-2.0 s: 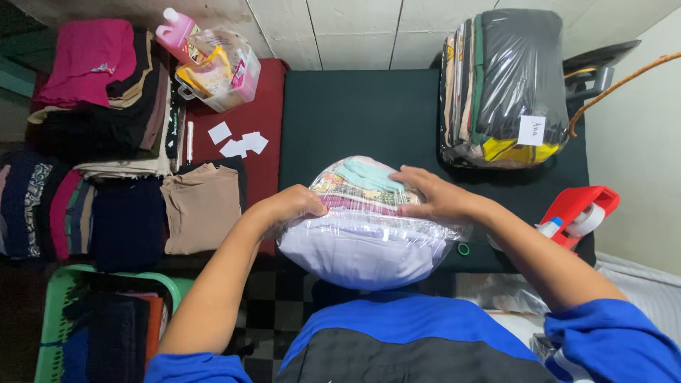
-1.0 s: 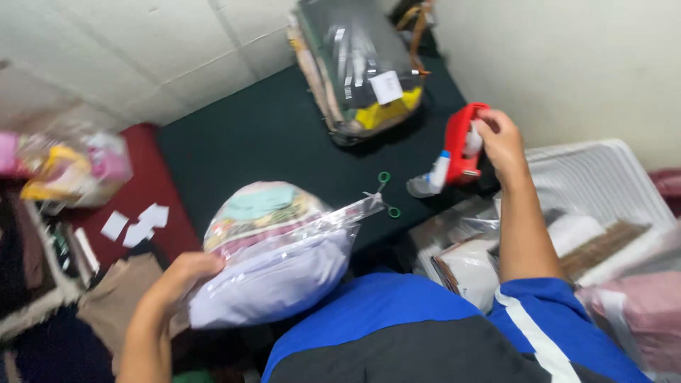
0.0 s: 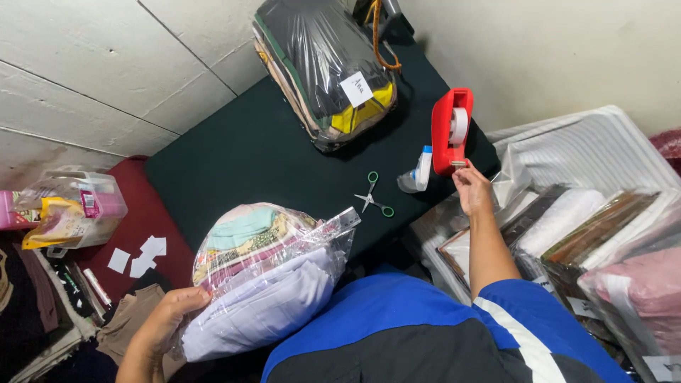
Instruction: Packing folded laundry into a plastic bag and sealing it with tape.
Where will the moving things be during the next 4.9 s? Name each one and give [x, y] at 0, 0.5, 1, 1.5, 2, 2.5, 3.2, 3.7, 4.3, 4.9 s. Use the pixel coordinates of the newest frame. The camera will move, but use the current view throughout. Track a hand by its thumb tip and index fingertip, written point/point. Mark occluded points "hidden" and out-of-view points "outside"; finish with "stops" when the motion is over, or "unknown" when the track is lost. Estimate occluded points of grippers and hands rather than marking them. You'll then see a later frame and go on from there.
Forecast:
clear plastic bag of folded pastel laundry: [266, 279] [260, 279] [261, 269] [249, 276] [246, 274] [244, 276] [251, 273] [260, 264] [262, 268] [262, 262]
short strip of clear tape: [460, 166] [461, 194] [342, 136] [223, 279] [211, 275] [185, 292] [187, 289] hidden hidden hidden
left hand: [205, 294]/[218, 299] [209, 300]/[223, 299] [217, 287]/[223, 287] [214, 286]/[215, 290] stops
right hand: [464, 169]/[464, 158] [456, 186]/[458, 188] [351, 139]/[353, 132] [231, 274]/[230, 269] [218, 267]/[217, 269] [199, 293]/[187, 293] [204, 296]/[192, 277] [219, 265]/[193, 249] [226, 265]/[196, 242] [351, 198]/[359, 202]

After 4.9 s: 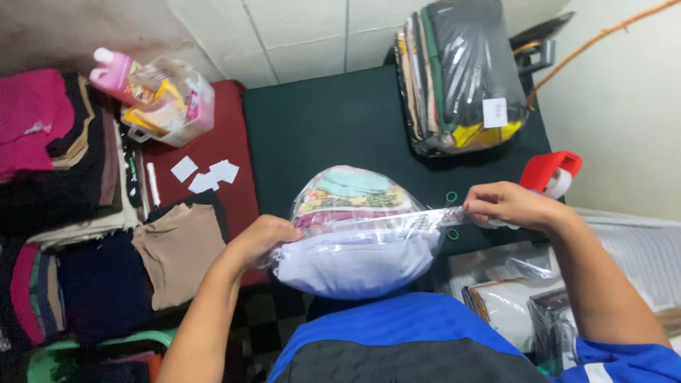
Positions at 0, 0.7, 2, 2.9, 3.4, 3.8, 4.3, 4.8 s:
left hand: [299, 234]/[299, 243] [292, 232]/[288, 247] [295, 237]/[292, 249] [287, 234]/[280, 248] [293, 234]/[284, 249] [345, 232]/[347, 214] [389, 236]/[389, 213] [392, 232]/[389, 212]

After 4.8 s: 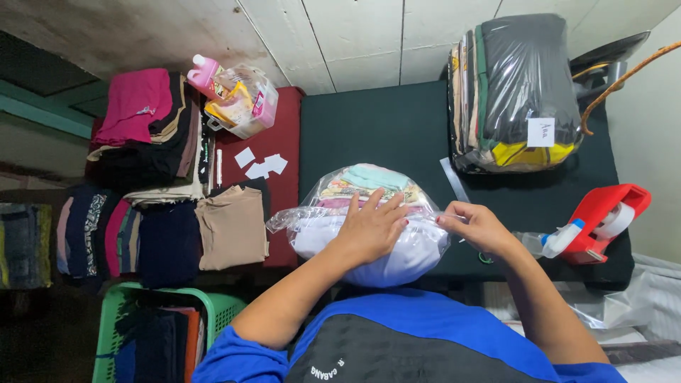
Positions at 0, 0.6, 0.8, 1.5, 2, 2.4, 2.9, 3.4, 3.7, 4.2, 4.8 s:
clear plastic bag of folded pastel laundry: [370, 223] [372, 224] [368, 225] [367, 227] [371, 228] [374, 227] [364, 223] [361, 220] [365, 218] [347, 223] [337, 233]
left hand: [403, 224]/[406, 207] [404, 230]/[403, 217] [402, 230]/[399, 221] [400, 231]/[397, 222] [402, 205]/[404, 194] [400, 210]/[405, 199] [424, 218]/[427, 212] [286, 215]/[287, 206] [268, 214]/[273, 209] [269, 201]/[266, 193] [308, 216]/[312, 212]
right hand: [440, 221]/[444, 229] [415, 202]/[418, 173] [402, 211]/[397, 175] [410, 205]/[409, 182] [452, 225]/[452, 222] [465, 223]/[460, 214] [450, 222]/[447, 212] [440, 214]/[442, 212] [460, 206]/[465, 210] [385, 199]/[387, 192] [277, 200]/[276, 194]

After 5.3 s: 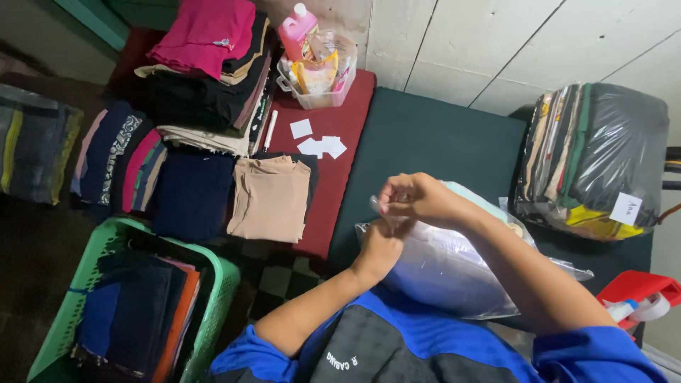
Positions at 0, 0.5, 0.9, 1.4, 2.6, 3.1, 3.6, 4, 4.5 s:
clear plastic bag of folded pastel laundry: [452, 255] [447, 257] [458, 256] [458, 251] [447, 257] [442, 257] [443, 256] [444, 248] [448, 242]
long strip of clear tape: [503, 203] [503, 203] [504, 223] [504, 243] [330, 135] [314, 133] [294, 151] [350, 156] [388, 169]
left hand: [409, 222]/[412, 223] [402, 214]/[395, 232] [390, 212]/[401, 218] [378, 201]/[391, 197] [392, 223]/[392, 198] [398, 208]/[397, 197] [388, 200]/[396, 205] [391, 199]/[394, 204] [380, 186]/[378, 183]
right hand: [388, 210]/[388, 207] [371, 196]/[370, 177] [443, 188]/[438, 158] [519, 285]/[530, 280] [390, 211]/[389, 200] [376, 205]/[373, 203] [371, 202]/[374, 196] [391, 153]/[381, 148] [410, 165]/[393, 169]

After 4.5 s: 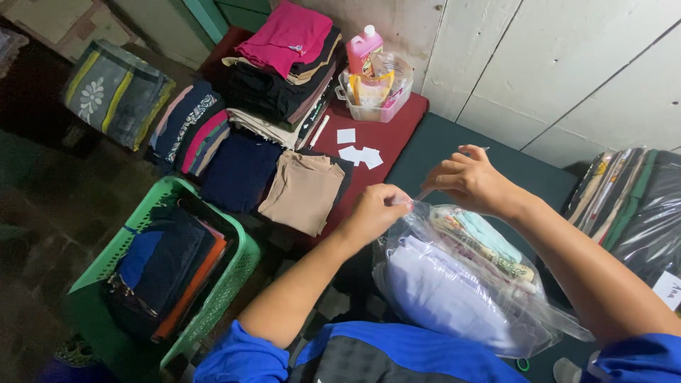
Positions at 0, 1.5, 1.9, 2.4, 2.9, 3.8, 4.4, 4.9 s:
long strip of clear tape: [421, 196] [424, 203] [419, 210] [420, 216] [422, 217] [424, 219] [416, 222] [414, 225]
left hand: [409, 206]/[408, 203] [418, 215]/[420, 212] [415, 211]/[419, 212] [413, 220]/[419, 217] [414, 221]/[422, 221] [410, 238]/[416, 230] [397, 243]/[405, 240] [389, 240]/[401, 236]
right hand: [444, 194]/[425, 193] [452, 195]/[447, 191] [455, 201]/[444, 184] [452, 204]/[445, 193] [453, 202]/[453, 196] [456, 204]/[451, 194] [447, 204]/[439, 193] [446, 209]/[435, 198]

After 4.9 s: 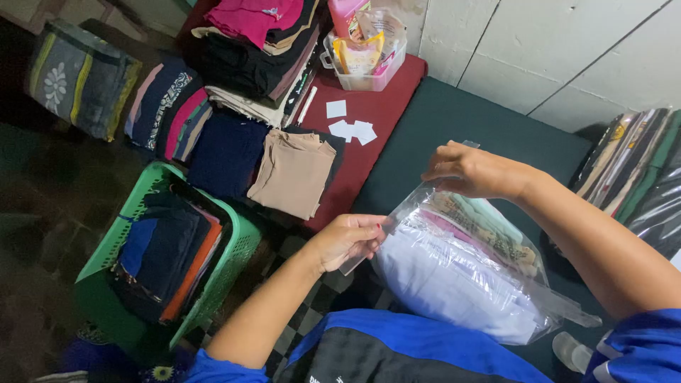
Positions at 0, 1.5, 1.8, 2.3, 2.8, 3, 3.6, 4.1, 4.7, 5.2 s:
long strip of clear tape: [406, 207] [411, 215] [408, 219] [410, 220] [413, 217] [411, 221] [416, 217] [420, 217] [421, 218] [433, 206]
left hand: [377, 229]/[391, 222] [374, 250]/[388, 245] [373, 246]/[385, 242] [372, 245]/[384, 235] [377, 265]/[380, 241] [372, 272]/[372, 249] [378, 273]/[371, 245] [379, 272]/[370, 246] [378, 270]/[374, 251] [378, 266]/[381, 251]
right hand: [438, 193]/[426, 182] [439, 189]/[436, 189] [438, 193]/[439, 191] [440, 200]/[439, 194] [461, 202]/[433, 191] [459, 202]/[432, 194] [452, 200]/[438, 195] [454, 196]/[435, 188] [459, 202]/[443, 195] [563, 205]/[549, 182]

